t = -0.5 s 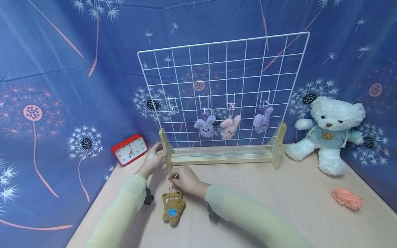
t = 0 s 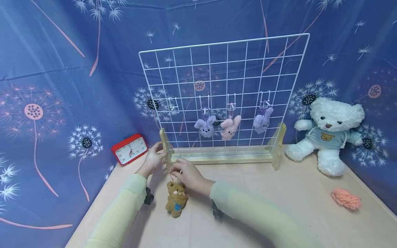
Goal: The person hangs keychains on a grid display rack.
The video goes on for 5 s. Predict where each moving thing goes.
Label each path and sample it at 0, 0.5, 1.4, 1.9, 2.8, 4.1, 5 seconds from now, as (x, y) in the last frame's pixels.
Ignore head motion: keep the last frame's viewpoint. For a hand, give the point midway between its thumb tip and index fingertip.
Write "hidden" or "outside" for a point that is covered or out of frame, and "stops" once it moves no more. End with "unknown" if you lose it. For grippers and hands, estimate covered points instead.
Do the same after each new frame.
brown plush bear keychain: (176, 198) (178, 193) (178, 165) (177, 154) (174, 134) stops
right hand: (173, 175) (174, 169) (176, 146) (173, 131) (170, 109) (174, 106) (175, 124)

